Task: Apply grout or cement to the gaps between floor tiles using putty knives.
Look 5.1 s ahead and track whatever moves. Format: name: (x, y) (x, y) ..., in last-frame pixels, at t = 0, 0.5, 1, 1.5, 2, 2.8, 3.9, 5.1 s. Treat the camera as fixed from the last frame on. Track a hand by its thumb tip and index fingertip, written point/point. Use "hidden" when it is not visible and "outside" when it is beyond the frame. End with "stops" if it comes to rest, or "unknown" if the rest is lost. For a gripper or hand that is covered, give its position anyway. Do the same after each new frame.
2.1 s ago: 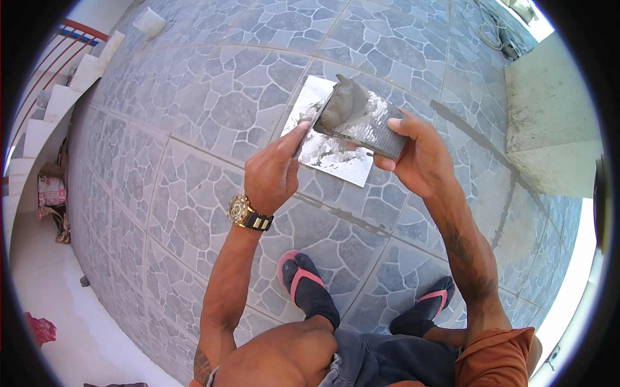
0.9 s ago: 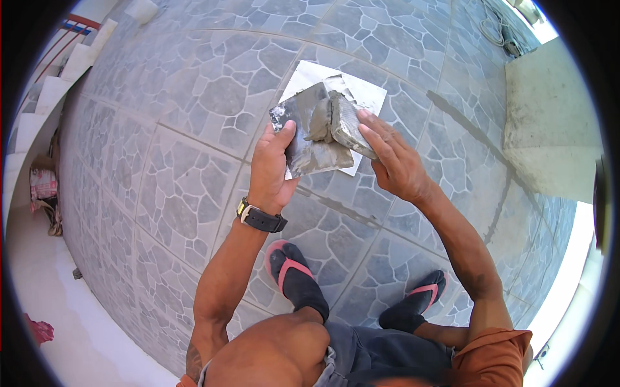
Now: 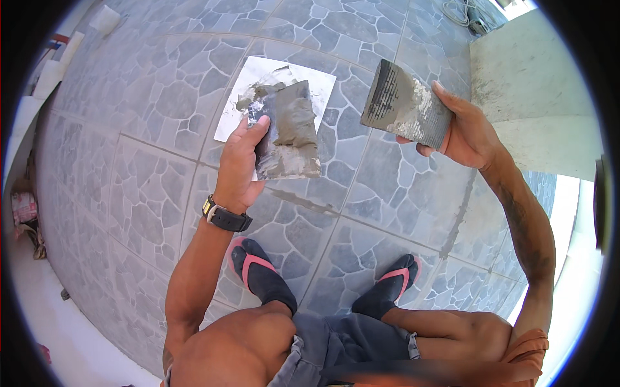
wide metal putty knife: (289, 132) (299, 150) (302, 157) (288, 153) (286, 178) (283, 179) (292, 183) (284, 188)
narrow putty knife: (405, 104) (393, 166) (359, 142) (408, 128) (410, 101) (392, 102) (399, 84) (394, 143)
left hand: (266, 116)/(277, 105) (283, 129)/(292, 115) (289, 132)/(296, 117) (274, 136)/(280, 123) (274, 164)/(279, 155) (271, 163)/(276, 154) (280, 165)/(284, 156) (269, 171)/(276, 159)
right hand: (443, 78)/(409, 95) (423, 203)/(403, 158) (398, 168)/(366, 141) (429, 123)/(409, 122) (422, 98)/(412, 92) (409, 112)/(397, 96) (408, 90)/(411, 81) (406, 132)/(398, 139)

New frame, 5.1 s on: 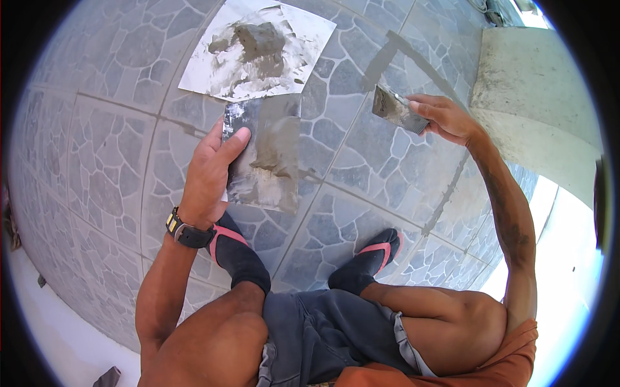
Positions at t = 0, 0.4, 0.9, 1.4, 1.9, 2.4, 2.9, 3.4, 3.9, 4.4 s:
wide metal putty knife: (263, 153) (268, 153) (267, 147) (266, 138) (274, 142) (282, 143) (257, 140) (253, 140) stops
narrow putty knife: (398, 109) (379, 100) (371, 110) (364, 130) (352, 121) (346, 134) (376, 144) (349, 147) (348, 167) (375, 120)
left hand: (245, 131)/(255, 114) (251, 129)/(260, 112) (248, 121)/(260, 106) (248, 116)/(259, 104) (259, 119)/(267, 107) (272, 119)/(278, 104) (243, 121)/(250, 108) (238, 123)/(245, 112) unknown
right hand: (416, 101)/(402, 105) (398, 117)/(385, 98) (393, 133)/(374, 111) (384, 150)/(365, 129) (389, 148)/(350, 117) (388, 148)/(349, 132) (394, 168)/(380, 142) (377, 170)/(357, 149) (371, 190)/(353, 168) (395, 133)/(392, 117)

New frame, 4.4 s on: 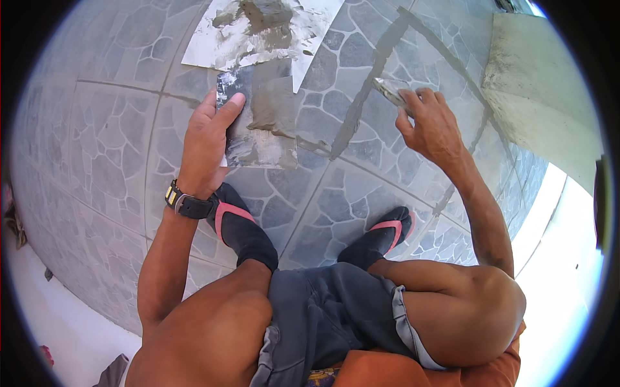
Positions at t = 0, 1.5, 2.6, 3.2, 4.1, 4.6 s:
wide metal putty knife: (259, 114) (243, 120) (240, 118) (241, 117) (204, 58) (229, 28)
narrow putty knife: (390, 95) (365, 134) (418, 29) (389, 12) outside outside
left hand: (242, 96)/(250, 83) (224, 102)/(232, 89) (220, 102)/(230, 91) (220, 101)/(228, 89) (183, 38)/(198, 41) outside/(233, 8)
right hand: (411, 109)/(409, 93) (386, 138)/(377, 131) (415, 21)/(427, 34) (397, 19)/(401, 13) (383, 6)/outside outside

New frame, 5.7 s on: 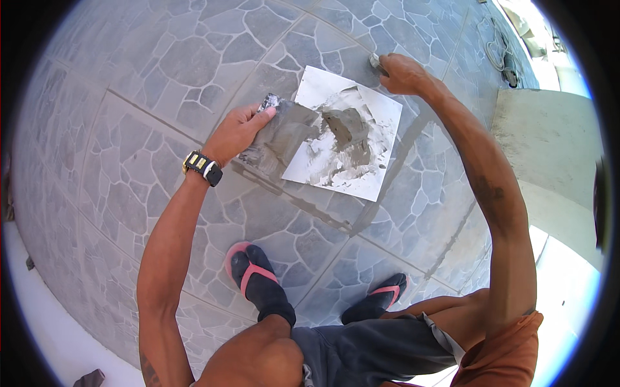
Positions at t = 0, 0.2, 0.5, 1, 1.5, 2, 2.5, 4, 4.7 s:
wide metal putty knife: (279, 138) (272, 128) (274, 126) (284, 121) (265, 151) (267, 162) (262, 179) (259, 193) (233, 196)
narrow putty knife: (376, 64) (370, 58) (328, 109) (361, 119) (366, 54) (348, 49) (337, 15) (385, 39) (317, 2)
left hand: (275, 111)/(279, 120) (263, 100)/(273, 106) (268, 95)/(279, 101) (273, 92)/(283, 100) (250, 121)/(264, 125) (246, 128)/(261, 130) (244, 141)/(261, 143) (241, 160)/(259, 156) (217, 163)/(236, 161)
right hand: (387, 76)/(387, 68) (393, 67)/(384, 51) (372, 121)/(339, 101) (403, 128)/(380, 114) (376, 70)/(375, 62) (357, 56)/(359, 51) (341, 24)/(344, 19) (399, 45)/(397, 40) (316, 4)/(325, 4)

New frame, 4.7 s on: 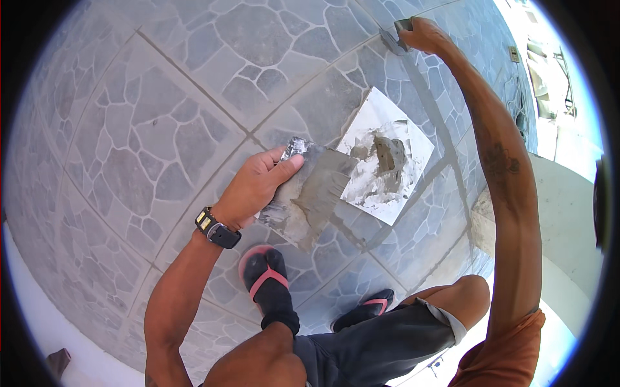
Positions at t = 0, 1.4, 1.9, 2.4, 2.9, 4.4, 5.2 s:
wide metal putty knife: (307, 193) (283, 224) (266, 279) (264, 283) (272, 266) (300, 267) (305, 256)
narrow putty knife: (403, 32) (440, 108) (468, 138) (445, 86) (449, 93) (378, 21) (357, 43)
left hand: (302, 158)/(314, 160) (261, 189)/(274, 180) (232, 270)/(241, 246) (232, 276)/(240, 255) (239, 252)/(250, 233) (271, 253)/(280, 236) (282, 241)/(291, 225)
right hand: (403, 34)/(407, 35) (461, 122)/(447, 106) (480, 149)/(471, 135) (470, 86)/(453, 78) (469, 91)/(457, 89) (399, 31)/(387, 13) (370, 62)/(366, 40)

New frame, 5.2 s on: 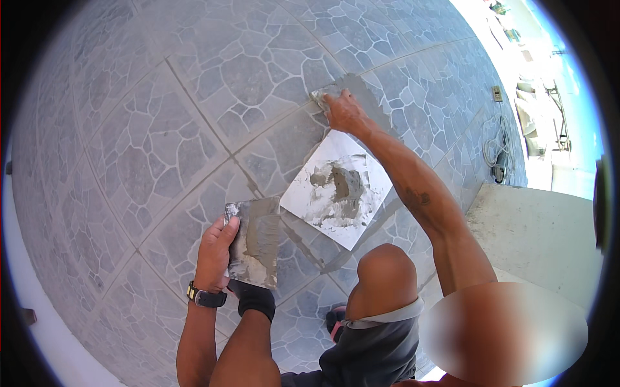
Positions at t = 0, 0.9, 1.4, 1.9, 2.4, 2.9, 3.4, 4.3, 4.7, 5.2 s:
wide metal putty knife: (253, 241) (263, 167) (243, 198) (243, 179) (240, 179) (226, 189) (214, 193) (214, 204) (209, 201) (202, 196)
narrow putty knife: (322, 99) (295, 112) (352, 76) (301, 97) (293, 134) (304, 120) (280, 128) (314, 97) (262, 124) (262, 160)
left hand: (236, 219)/(247, 215) (243, 151)/(253, 151) (223, 180)/(235, 179) (224, 161)/(235, 161) (222, 164)/(234, 162) (203, 174)/(215, 169) (191, 180)/(203, 177) (192, 192)/(204, 187) (184, 190)/(197, 183) (178, 187)/(190, 178)
right hand: (330, 113)/(329, 96) (309, 129)/(307, 119) (360, 79)/(358, 77) (303, 118)/(301, 114) (315, 116)/(302, 128) (324, 113)/(310, 116) (293, 148)/(288, 131) (317, 104)/(323, 103) (262, 144)/(263, 142) (278, 156)/(273, 159)

